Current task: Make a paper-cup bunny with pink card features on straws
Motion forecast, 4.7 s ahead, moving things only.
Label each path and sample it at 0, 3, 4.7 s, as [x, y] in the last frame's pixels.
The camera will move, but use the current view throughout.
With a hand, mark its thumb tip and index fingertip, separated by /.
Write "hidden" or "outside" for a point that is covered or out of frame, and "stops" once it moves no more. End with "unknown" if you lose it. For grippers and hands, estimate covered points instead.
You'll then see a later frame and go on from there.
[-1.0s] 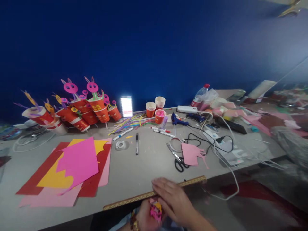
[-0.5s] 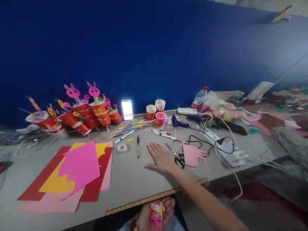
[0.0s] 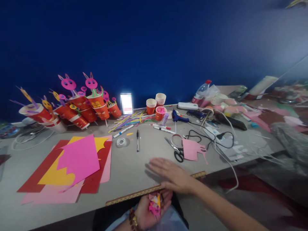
right hand: [159, 186]/[149, 166] [179, 181]/[168, 174] unknown

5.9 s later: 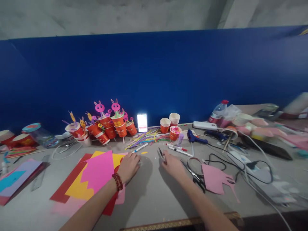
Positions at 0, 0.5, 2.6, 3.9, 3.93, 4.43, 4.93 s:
black pen: [161, 155] [173, 155] [172, 154] [174, 149] [173, 149] [157, 156] [159, 163]
roll of tape: [149, 156] [158, 151] stops
light pink card offcut: [215, 179] [215, 179] [226, 152] [213, 161] stops
left hand: [138, 165]/[142, 158] [160, 151]/[158, 145] [121, 175]/[124, 173] [141, 150]/[143, 149] [141, 151]/[143, 149] [144, 155]/[148, 154] [150, 168]/[151, 161]
right hand: [165, 161]/[164, 156] [181, 162]/[176, 157] [244, 158]/[249, 153] [177, 154]/[175, 154] [175, 155]/[174, 155] [168, 162]/[165, 162] [171, 164]/[168, 165]

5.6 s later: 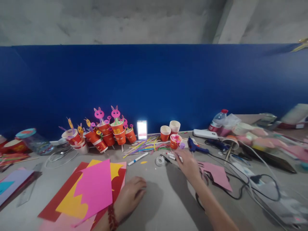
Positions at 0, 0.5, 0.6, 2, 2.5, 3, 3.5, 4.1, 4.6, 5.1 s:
black-handled scissors: [199, 198] [199, 198] [199, 198] [199, 198] [197, 192] [201, 200] [171, 204] [152, 195] [156, 194] [159, 190]
red paper cup: [165, 132] [164, 133] [164, 133] [147, 194] [148, 188] [143, 183] [133, 186] [139, 201] [142, 215] [150, 215]
left hand: [143, 189]/[148, 188] [145, 190]/[149, 192] [145, 189]/[148, 191] [144, 173]/[158, 183] [151, 182]/[149, 167] [138, 170]/[144, 167] [133, 175]/[135, 172] [133, 184]/[148, 179] [140, 199]/[149, 186] [148, 200]/[157, 185]
right hand: [176, 153]/[173, 152] [164, 134]/[164, 130] [164, 134]/[165, 130] [160, 184]/[156, 184] [193, 183]/[191, 183] [207, 210]/[202, 200] [178, 211]/[171, 197] [154, 197]/[152, 189] [164, 200]/[159, 196] [169, 190]/[159, 180]

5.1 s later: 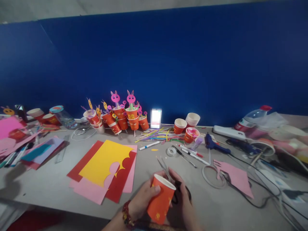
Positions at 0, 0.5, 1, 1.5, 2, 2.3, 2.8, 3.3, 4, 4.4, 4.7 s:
black-handled scissors: [171, 180] [176, 183] [176, 181] [178, 180] [181, 186] [180, 188] [175, 183] [181, 196] [180, 196] stops
red paper cup: [160, 199] [161, 191] [155, 187] [151, 184] [148, 183] [148, 182] [155, 189] [158, 178] [157, 179] stops
left hand: [159, 186]/[168, 174] [159, 183]/[156, 168] [152, 177]/[150, 165] [145, 174]/[151, 163] [142, 167]/[156, 171] [141, 165]/[156, 164] [153, 177]/[154, 167] [155, 174]/[157, 178] [157, 178]/[160, 178] [155, 178]/[159, 175] [154, 177]/[158, 175]
right hand: [180, 181]/[170, 170] [173, 184]/[170, 177] [174, 182]/[168, 174] [176, 179]/[176, 164] [179, 181]/[172, 174] [172, 180]/[168, 177] [163, 175]/[162, 175] [170, 185]/[167, 185] [166, 185]/[162, 188] [166, 185]/[162, 183] [167, 183]/[160, 187]

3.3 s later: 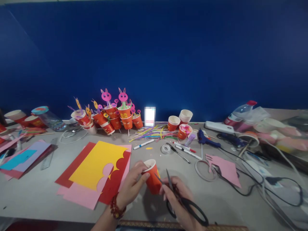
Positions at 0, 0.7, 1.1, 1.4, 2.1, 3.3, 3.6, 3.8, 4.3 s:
black-handled scissors: [175, 194] [173, 195] [172, 195] [172, 193] [170, 194] [169, 187] [171, 190] [170, 193] [168, 182]
red paper cup: [152, 177] [152, 178] [150, 178] [150, 179] [145, 169] [145, 165] [147, 171] [150, 170] [148, 162]
left hand: [149, 173]/[152, 177] [151, 177]/[154, 177] [149, 177]/[153, 174] [148, 176]/[152, 174] [147, 176]/[151, 176] [147, 174]/[153, 176] [149, 172]/[152, 172] [148, 172]/[150, 170] [146, 173]/[151, 174]
right hand: [164, 183]/[162, 183] [160, 184]/[156, 186] [160, 184]/[156, 182] [161, 182]/[155, 186] [160, 181]/[153, 183] [162, 176]/[155, 184] [160, 179]/[153, 180] [160, 181]/[151, 181] [160, 174]/[155, 186]

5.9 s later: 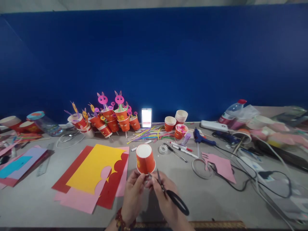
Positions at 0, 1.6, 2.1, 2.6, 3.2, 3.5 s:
black-handled scissors: [165, 190] [160, 196] [163, 189] [160, 194] [160, 197] [163, 193]
red paper cup: [145, 160] [134, 170] [132, 179] [135, 190] [137, 190] [139, 190]
left hand: [144, 172]/[143, 171] [138, 169]/[137, 162] [141, 180]/[130, 168] [140, 185]/[141, 164] [143, 185]/[147, 177] [144, 187]/[149, 178]
right hand: [153, 177]/[148, 185] [149, 183]/[147, 192] [149, 178]/[147, 185] [149, 176]/[148, 178] [150, 182]/[148, 190] [152, 185]/[149, 193]

